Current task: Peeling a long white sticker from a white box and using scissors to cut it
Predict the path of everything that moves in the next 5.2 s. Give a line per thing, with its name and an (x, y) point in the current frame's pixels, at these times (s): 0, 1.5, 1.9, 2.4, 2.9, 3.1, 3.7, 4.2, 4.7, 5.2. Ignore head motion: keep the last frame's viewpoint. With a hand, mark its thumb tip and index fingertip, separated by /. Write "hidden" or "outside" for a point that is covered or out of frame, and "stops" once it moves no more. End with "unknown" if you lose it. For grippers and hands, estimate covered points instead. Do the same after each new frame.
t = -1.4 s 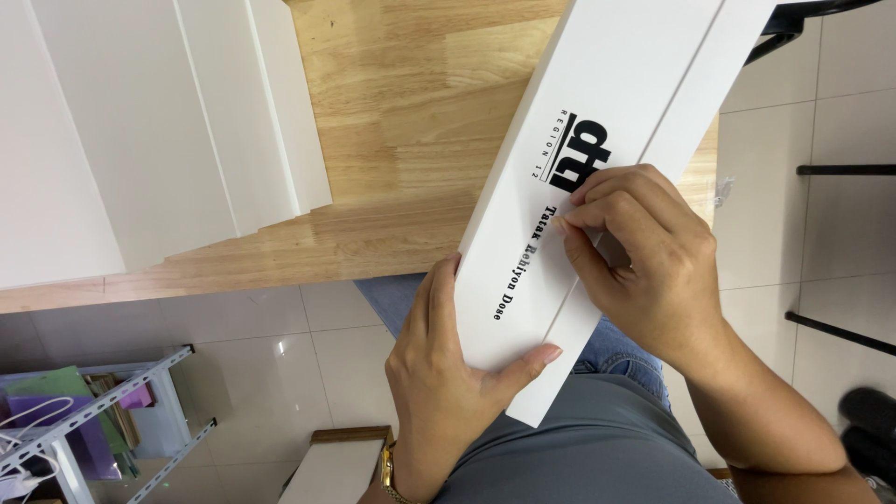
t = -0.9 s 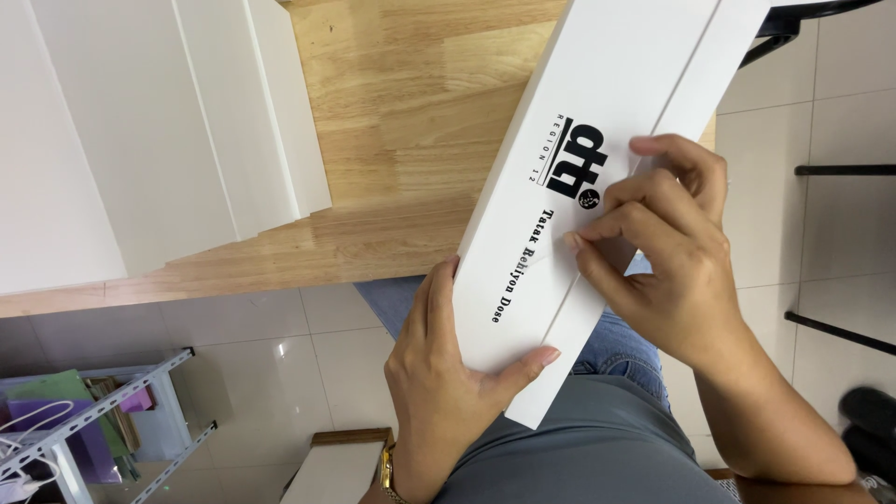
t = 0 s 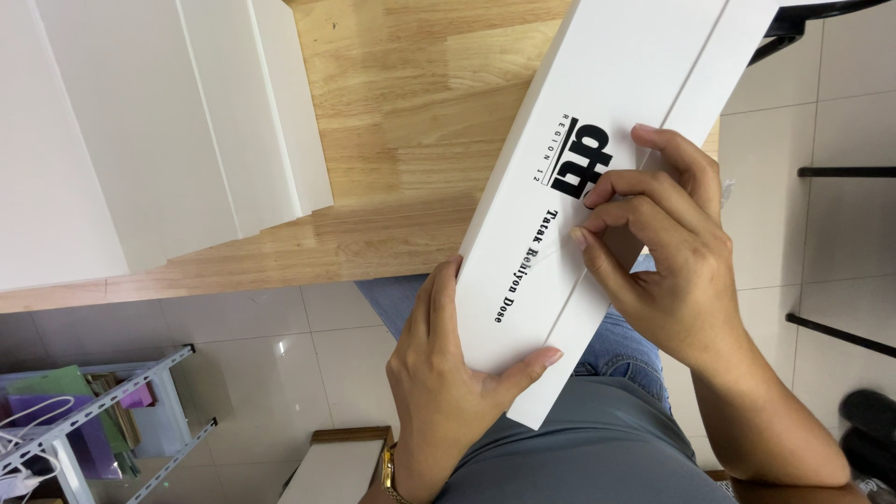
small clear sticker transfer film: (564, 238) (570, 228) (570, 224) (572, 220) (574, 217) (578, 213) (583, 207) (586, 204) (589, 201) (613, 186)
right hand: (579, 223)/(593, 233) (586, 209)/(596, 222) (586, 207)/(594, 214) (585, 201)/(595, 214) (586, 199)/(596, 214) (588, 198)/(596, 214) (596, 196)/(602, 213) (600, 196)/(604, 213) (600, 195)/(604, 212) (628, 177)/(628, 194)

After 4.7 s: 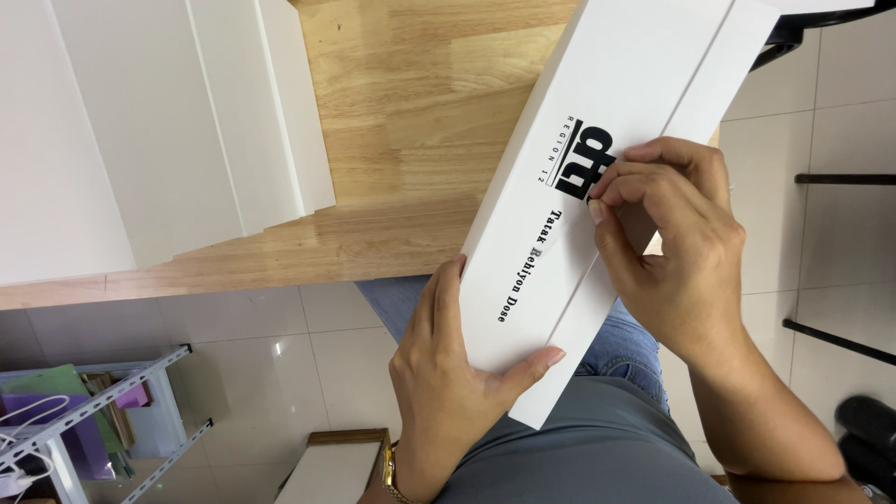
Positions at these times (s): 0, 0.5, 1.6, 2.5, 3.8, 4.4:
long white box with black dti logo: (605, 186) (604, 189) (600, 197) (587, 204) stops
small clear sticker transfer film: (592, 202) (616, 187) (775, 218) (786, 393) (730, 441) hidden
left hand: (563, 350)/(453, 259) (564, 351)/(455, 260) (554, 350)/(536, 244) (803, 422)/(773, 404) (752, 451)/(742, 475) (748, 405)/(673, 414)
right hand: (603, 196)/(607, 213) (631, 178)/(631, 195) (826, 218)/(847, 227) (808, 362)/(790, 362) (714, 410)/(730, 427) (785, 279)/(814, 266)

